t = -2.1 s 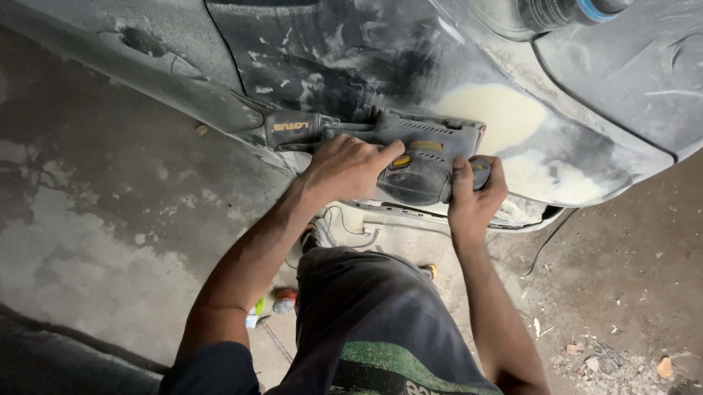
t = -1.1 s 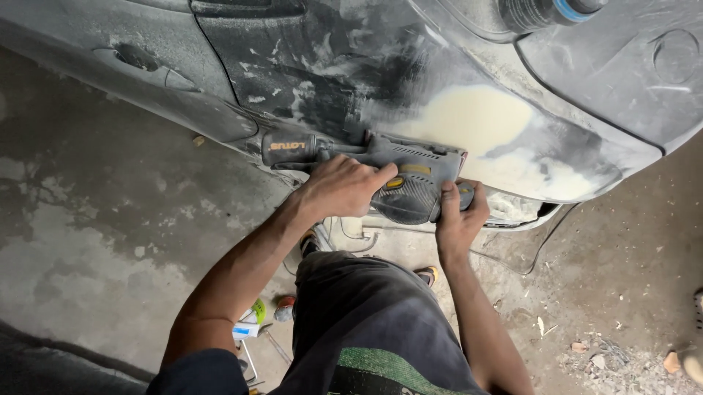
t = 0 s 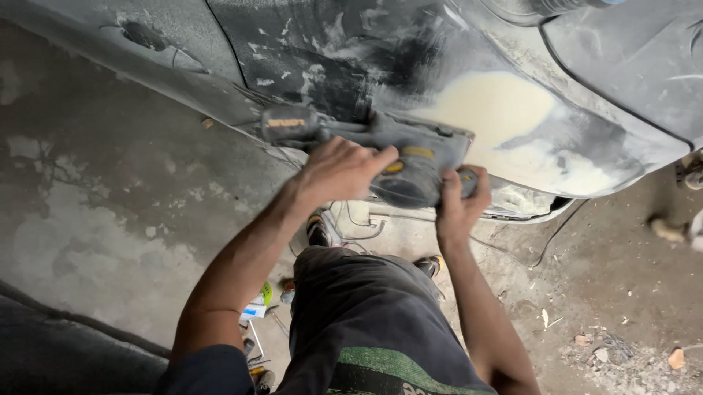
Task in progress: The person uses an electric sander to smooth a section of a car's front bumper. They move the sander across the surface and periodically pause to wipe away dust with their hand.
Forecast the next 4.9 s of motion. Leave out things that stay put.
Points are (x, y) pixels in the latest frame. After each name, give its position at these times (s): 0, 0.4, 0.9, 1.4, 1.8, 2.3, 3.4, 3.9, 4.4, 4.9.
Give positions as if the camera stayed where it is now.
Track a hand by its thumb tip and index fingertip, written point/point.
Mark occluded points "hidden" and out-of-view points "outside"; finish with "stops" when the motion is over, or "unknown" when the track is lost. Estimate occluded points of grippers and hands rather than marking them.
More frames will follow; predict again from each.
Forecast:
gray Lotus electric sander: (395, 157) (421, 168) (403, 161) (412, 148) (408, 148) (403, 158) (395, 157) (411, 158) (432, 156) (449, 140)
left hand: (368, 168)/(385, 162) (389, 180)/(412, 173) (371, 178)/(404, 148) (376, 168)/(405, 153) (375, 169)/(402, 148) (366, 175)/(398, 150) (364, 171)/(388, 157) (382, 173)/(406, 160) (406, 170)/(426, 159) (420, 147)/(447, 130)
right hand: (451, 170)/(454, 173) (482, 183)/(484, 187) (460, 166)/(466, 177) (473, 159)/(475, 166) (468, 155)/(471, 164) (458, 168)/(463, 174) (454, 166)/(457, 172) (471, 175)/(472, 176) (498, 173)/(496, 175) (519, 155)/(518, 161)

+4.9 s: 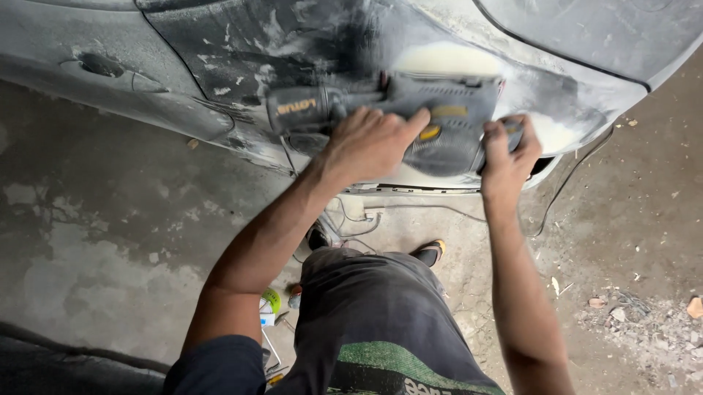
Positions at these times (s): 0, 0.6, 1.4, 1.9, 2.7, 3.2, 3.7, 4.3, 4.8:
gray Lotus electric sander: (422, 122) (419, 190) (541, 210) (554, 210) (562, 202) (556, 204) (563, 168) (563, 145) (565, 141)
left hand: (394, 133)/(419, 113) (398, 208)/(413, 186) (460, 131)/(415, 106) (463, 128)/(434, 91) (488, 122)/(477, 77) (449, 103)/(427, 66) (454, 92)/(431, 54) (454, 94)/(410, 64) (458, 78)/(435, 39)
right hand: (492, 126)/(493, 133) (454, 193)/(470, 196) (577, 217)/(593, 218) (590, 215)/(605, 214) (603, 213)/(627, 208) (598, 216)/(618, 214) (606, 159)/(623, 145) (618, 113)/(633, 101) (618, 114)/(635, 104)

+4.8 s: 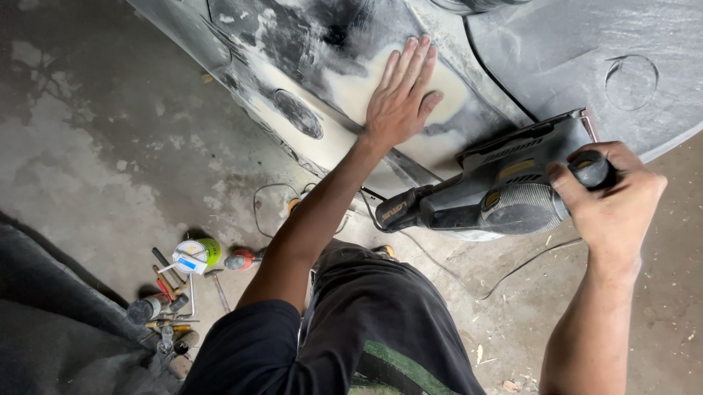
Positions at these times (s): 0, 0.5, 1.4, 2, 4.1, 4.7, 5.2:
gray Lotus electric sander: (507, 183) (508, 183) (509, 184) (504, 187) (497, 189) (468, 197) (391, 173)
left hand: (441, 94)/(431, 49) (396, 154)/(388, 121) (457, 161)/(460, 123) (349, 22)/outside unknown
right hand: (558, 173)/(575, 169) (559, 168)/(578, 165) (559, 172)/(578, 169) (555, 177)/(571, 174) (544, 180)/(561, 178) (509, 196)/(523, 193) (441, 173)/(455, 171)

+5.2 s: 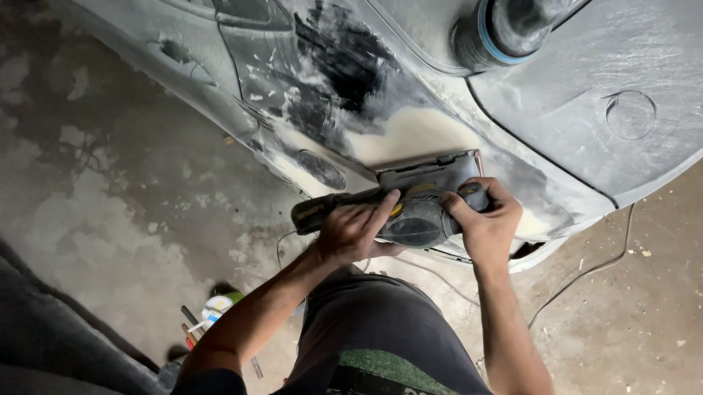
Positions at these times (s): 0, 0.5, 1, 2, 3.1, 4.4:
gray Lotus electric sander: (404, 201) (368, 167) (386, 169) (406, 166) (402, 168) (412, 153)
left hand: (406, 249)/(394, 190) (334, 187)/(367, 153) (354, 197)/(386, 154) (382, 196)/(405, 149) (375, 195)/(402, 153) (389, 190)/(410, 144)
right hand: (450, 196)/(462, 194) (413, 174)/(425, 175) (433, 173)/(446, 175) (459, 162)/(473, 163) (457, 167)/(470, 168) (468, 148)/(480, 151)

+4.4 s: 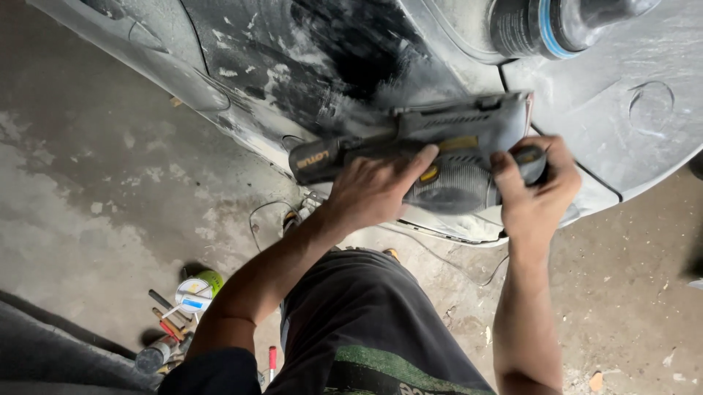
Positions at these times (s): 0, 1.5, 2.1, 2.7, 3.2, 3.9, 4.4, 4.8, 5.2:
gray Lotus electric sander: (435, 157) (426, 163) (425, 172) (434, 166) (443, 174) (424, 147) (430, 143) (438, 182) (442, 169)
left hand: (402, 192)/(434, 148) (388, 189)/(425, 152) (394, 187)/(428, 157) (403, 189)/(433, 153) (412, 193)/(439, 162) (395, 174)/(421, 141) (399, 170)/(430, 136) (409, 195)/(438, 169) (413, 191)/(443, 161)
right hand: (501, 159)/(513, 161) (484, 170)/(497, 173) (487, 176)/(498, 178) (498, 167)/(508, 164) (506, 176)/(518, 172) (486, 153)/(500, 154) (497, 152)/(509, 152) (499, 186)/(510, 185) (509, 178)/(519, 175)

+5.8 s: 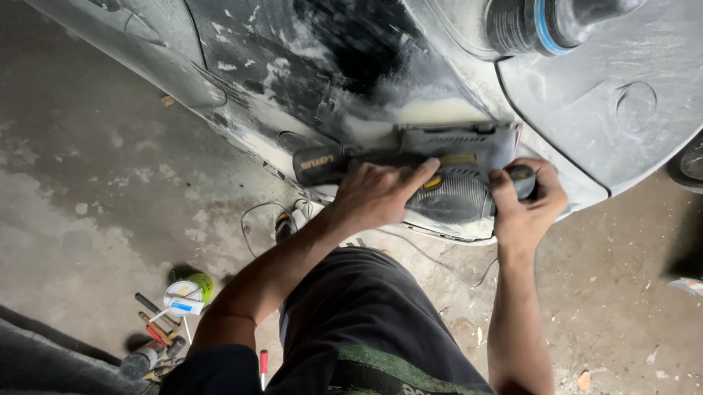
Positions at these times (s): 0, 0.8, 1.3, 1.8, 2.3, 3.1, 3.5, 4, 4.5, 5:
gray Lotus electric sander: (435, 170) (423, 141) (412, 137) (409, 143) (422, 131) (433, 167) (437, 138) (428, 131) (423, 129) (414, 124)
left hand: (405, 186)/(437, 155) (391, 171)/(423, 133) (383, 164)/(410, 130) (383, 174)/(409, 136) (390, 156)/(420, 125) (407, 188)/(431, 155) (404, 172)/(433, 132) (397, 164)/(425, 125) (395, 169)/(420, 123) (384, 165)/(411, 118)
right hand: (499, 170)/(509, 167) (487, 147)/(498, 149) (474, 146)/(485, 148) (470, 151)/(483, 151) (489, 137)/(500, 139) (496, 163)/(506, 159) (503, 139)/(514, 140) (495, 135)/(507, 135) (488, 131)/(501, 133) (477, 126)/(491, 127)

